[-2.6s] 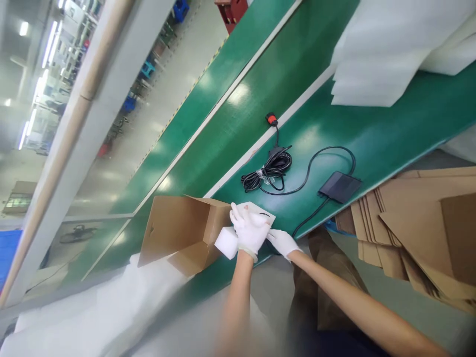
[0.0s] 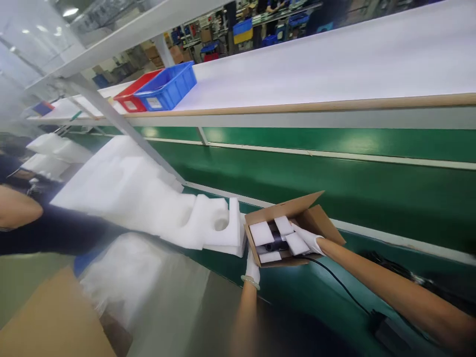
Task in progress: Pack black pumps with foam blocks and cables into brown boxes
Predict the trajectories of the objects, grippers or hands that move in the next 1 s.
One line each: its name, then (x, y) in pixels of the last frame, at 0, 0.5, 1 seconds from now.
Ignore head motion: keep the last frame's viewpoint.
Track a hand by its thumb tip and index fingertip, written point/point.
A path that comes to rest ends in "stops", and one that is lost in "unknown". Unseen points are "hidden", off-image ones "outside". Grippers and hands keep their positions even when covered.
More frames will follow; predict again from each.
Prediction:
black controller unit: (388, 332) (388, 332) (334, 317)
left hand: (257, 239)/(258, 234) (298, 299)/(292, 291) outside

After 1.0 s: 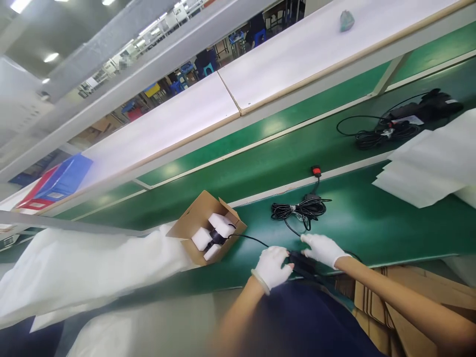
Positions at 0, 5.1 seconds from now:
brown cardboard box: (208, 230) (213, 221)
black controller unit: (301, 264) (244, 241)
left hand: (292, 267)/(291, 255) (198, 249)/(200, 241)
right hand: (304, 249)/(301, 239) (226, 216)/(223, 214)

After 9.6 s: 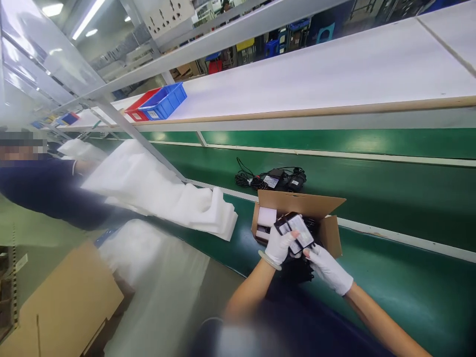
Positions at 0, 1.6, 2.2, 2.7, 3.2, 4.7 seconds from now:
black pump with white foam blocks: (277, 222) hidden hidden (292, 228) stops
coiled black cable with plug: (297, 270) (297, 270) (297, 270) (317, 273) (323, 246) (301, 224)

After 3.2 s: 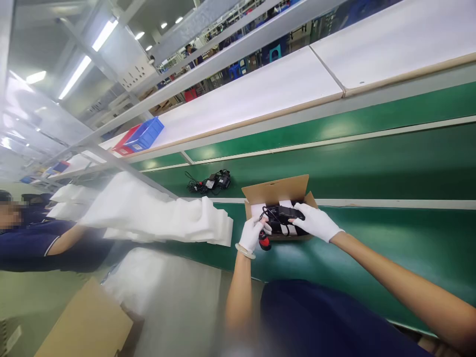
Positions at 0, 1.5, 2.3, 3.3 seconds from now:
coiled black cable with plug: (283, 216) (272, 209) (266, 213) hidden
left hand: (265, 220)/(269, 222) (257, 214)/(265, 213) (271, 238)/(275, 234) (276, 259)/(269, 239)
right hand: (292, 218)/(292, 210) (282, 237)/(280, 229) (275, 231)/(268, 224) unknown

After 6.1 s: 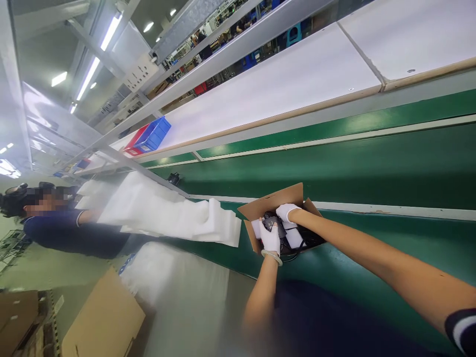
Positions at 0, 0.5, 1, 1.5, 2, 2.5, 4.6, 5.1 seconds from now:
coiled black cable with plug: (275, 225) (278, 226) (277, 229) (281, 228) (292, 226) (294, 226) (314, 223) (315, 225)
left hand: (274, 224)/(260, 218) (276, 222)/(267, 219) (272, 223)/(266, 219) (277, 226)/(273, 216) (283, 222)/(281, 214) (298, 234)/(289, 213) (312, 239)/(310, 236) (310, 238)/(312, 239)

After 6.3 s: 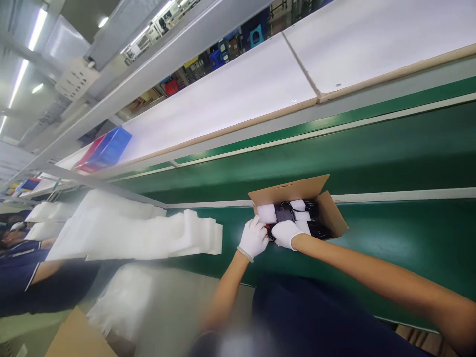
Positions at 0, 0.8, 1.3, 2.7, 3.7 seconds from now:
left hand: (267, 237)/(269, 233) (286, 245)/(278, 234) (288, 246)/(281, 232) (296, 224)/(292, 208) unknown
right hand: (276, 238)/(276, 235) (284, 229)/(283, 224) (290, 234)/(288, 230) (321, 224)/(322, 211) (328, 220)/(330, 204)

